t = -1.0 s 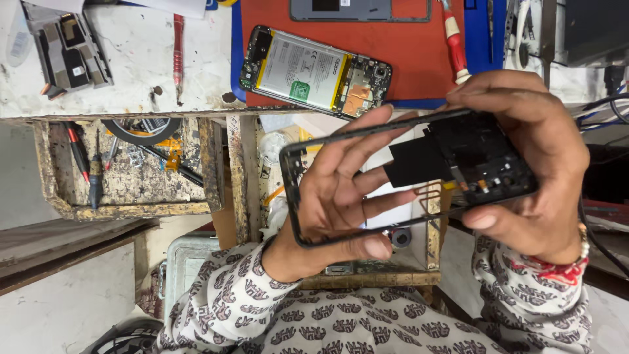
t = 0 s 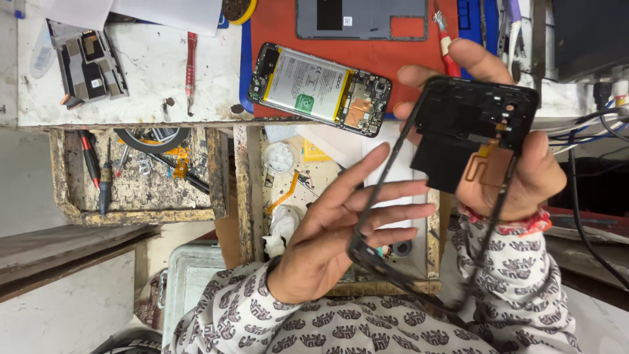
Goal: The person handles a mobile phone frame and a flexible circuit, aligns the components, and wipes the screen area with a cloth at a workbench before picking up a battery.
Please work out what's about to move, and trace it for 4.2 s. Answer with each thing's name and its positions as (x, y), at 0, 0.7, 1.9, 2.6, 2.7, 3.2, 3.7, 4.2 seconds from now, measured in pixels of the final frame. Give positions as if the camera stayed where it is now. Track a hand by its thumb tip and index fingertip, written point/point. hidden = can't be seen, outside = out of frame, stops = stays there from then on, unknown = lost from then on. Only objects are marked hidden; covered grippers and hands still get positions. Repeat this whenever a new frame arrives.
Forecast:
black phone frame: (452, 192) (579, 171) (601, 160) (438, 34) (407, 22) outside outside outside
left hand: (365, 217)/(384, 148) (543, 277)/(557, 165) (577, 299)/(585, 175) (331, 193)/(340, 170) (344, 200)/(349, 177) (351, 206)/(355, 183) (379, 52)/(376, 46) (380, 18)/(382, 8)
right hand: (544, 144)/(455, 49) (625, 61)/(461, 23) (628, 40)/(474, 1) (510, 49)/outside (463, 33)/outside (409, 10)/outside outside outside

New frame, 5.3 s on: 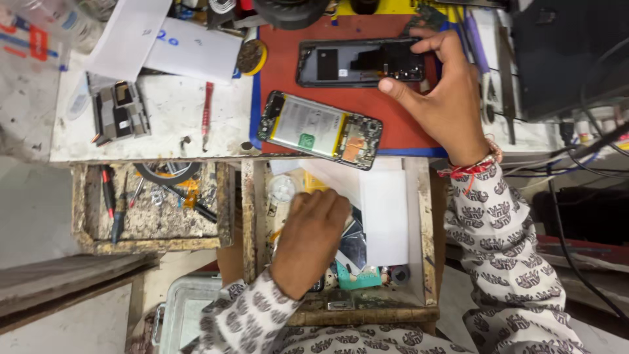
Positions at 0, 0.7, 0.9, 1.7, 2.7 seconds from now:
opened phone with exposed battery: (319, 130) (319, 130) (319, 130) (319, 117) (413, 132)
left hand: (331, 222)/(343, 206) (330, 218)/(341, 198) (330, 207)/(337, 180) (314, 151)/(322, 73) (356, 150)/(386, 100)
right hand: (385, 85)/(423, 53) (420, 115)/(435, 103) (426, 111)/(440, 105) (429, 104)/(448, 91) (438, 132)/(433, 111)

